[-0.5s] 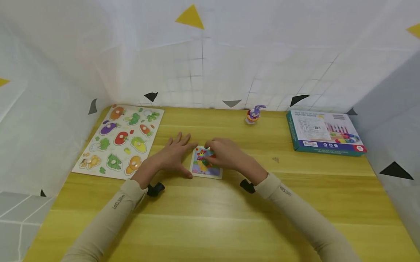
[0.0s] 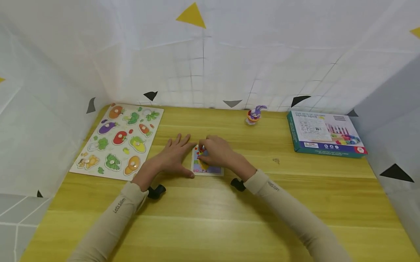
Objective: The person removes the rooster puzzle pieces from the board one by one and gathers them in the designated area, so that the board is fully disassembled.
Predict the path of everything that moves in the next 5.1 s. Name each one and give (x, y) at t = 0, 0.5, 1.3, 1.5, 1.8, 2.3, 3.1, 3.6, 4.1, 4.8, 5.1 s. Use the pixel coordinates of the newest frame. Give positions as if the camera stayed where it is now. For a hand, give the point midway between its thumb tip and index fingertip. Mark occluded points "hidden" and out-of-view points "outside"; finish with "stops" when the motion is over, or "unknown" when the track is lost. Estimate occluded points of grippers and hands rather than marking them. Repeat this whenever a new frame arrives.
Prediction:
rooster head puzzle piece: (199, 151) (199, 152) (199, 151) (200, 150) (199, 149) (198, 150) (208, 151) (221, 149) (229, 147) (235, 147) (234, 146)
right hand: (203, 155) (203, 153) (203, 153) (202, 152) (202, 153) (200, 151) (208, 153) (219, 150) (230, 149) (236, 150) (235, 150)

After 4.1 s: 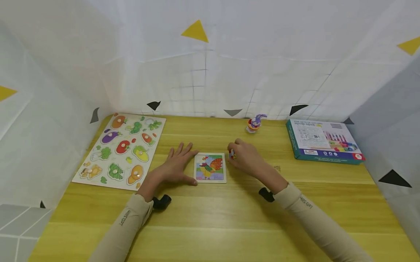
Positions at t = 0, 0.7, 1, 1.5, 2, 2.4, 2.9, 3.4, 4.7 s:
right hand: (232, 156) (238, 157) (237, 157) (235, 156) (235, 153) (226, 150) (215, 153) (209, 157) (209, 160)

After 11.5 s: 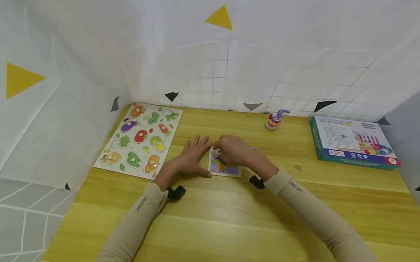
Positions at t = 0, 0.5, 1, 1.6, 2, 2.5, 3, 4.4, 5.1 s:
blue-green rooster chest puzzle piece: (215, 160) (215, 160) (215, 157) (215, 157) (216, 157) (222, 157) (234, 160) (252, 163) (256, 166)
right hand: (220, 154) (217, 159) (217, 160) (216, 157) (216, 159) (224, 159) (235, 162) (255, 166) (247, 164)

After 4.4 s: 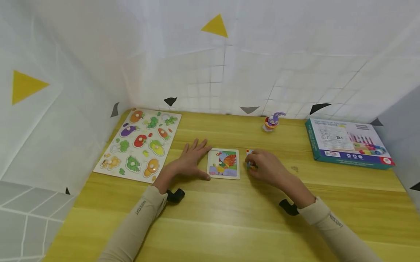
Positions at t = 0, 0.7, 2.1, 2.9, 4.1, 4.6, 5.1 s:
purple corner puzzle piece: (213, 170) (213, 170) (213, 170) (213, 170) (215, 169) (219, 169) (231, 173)
right hand: (253, 168) (244, 166) (217, 172) (217, 171) (216, 171) (220, 173) (232, 176)

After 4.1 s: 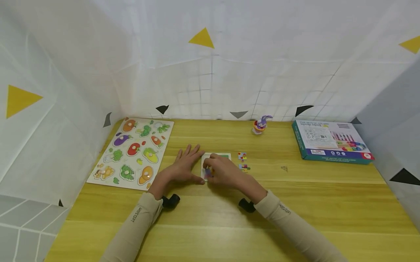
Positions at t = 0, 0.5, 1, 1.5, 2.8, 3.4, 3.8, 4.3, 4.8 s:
purple corner puzzle piece: (208, 172) (213, 172) (224, 175) (236, 177) (243, 179) stops
right hand: (209, 174) (213, 175) (225, 178) (239, 180) (246, 182) (242, 177) (235, 173) (225, 168) (221, 162)

